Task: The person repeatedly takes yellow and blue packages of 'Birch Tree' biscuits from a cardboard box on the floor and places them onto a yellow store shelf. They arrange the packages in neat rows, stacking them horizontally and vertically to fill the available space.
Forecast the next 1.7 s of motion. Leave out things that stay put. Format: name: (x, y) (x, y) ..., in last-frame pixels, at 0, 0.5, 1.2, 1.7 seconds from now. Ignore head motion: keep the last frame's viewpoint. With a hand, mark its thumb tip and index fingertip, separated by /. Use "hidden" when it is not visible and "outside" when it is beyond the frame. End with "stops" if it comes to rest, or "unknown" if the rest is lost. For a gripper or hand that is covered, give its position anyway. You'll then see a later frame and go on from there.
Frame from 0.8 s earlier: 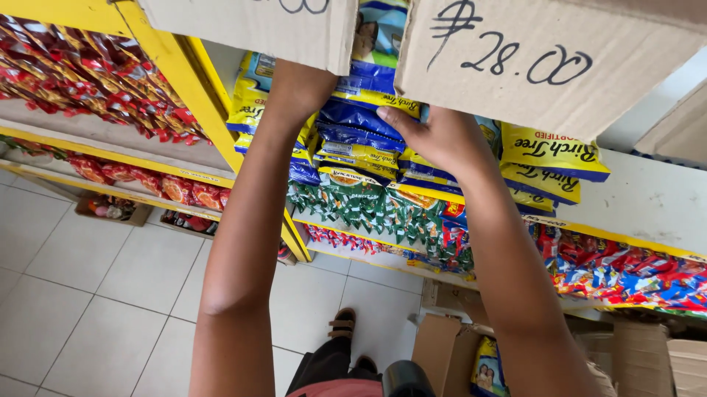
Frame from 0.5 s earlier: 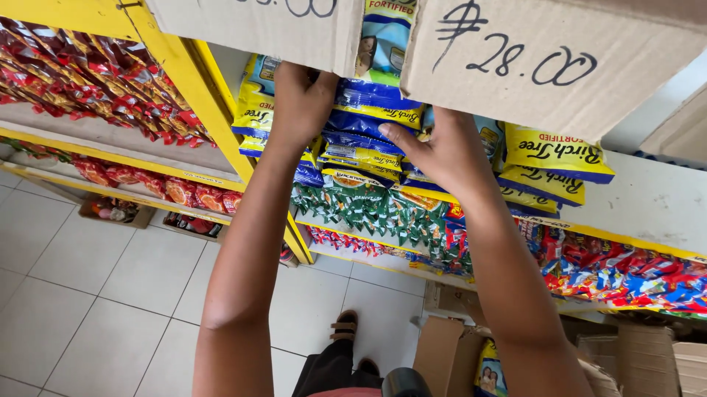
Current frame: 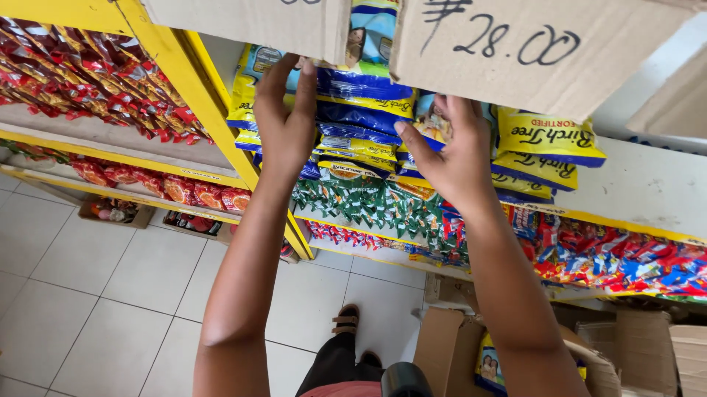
left hand: (309, 66)/(309, 62) (336, 168)/(326, 145) (486, 311)/(492, 315) (452, 378)/(442, 368)
right hand: (400, 124)/(435, 73) (459, 197)/(486, 163) (530, 385)/(548, 379) outside

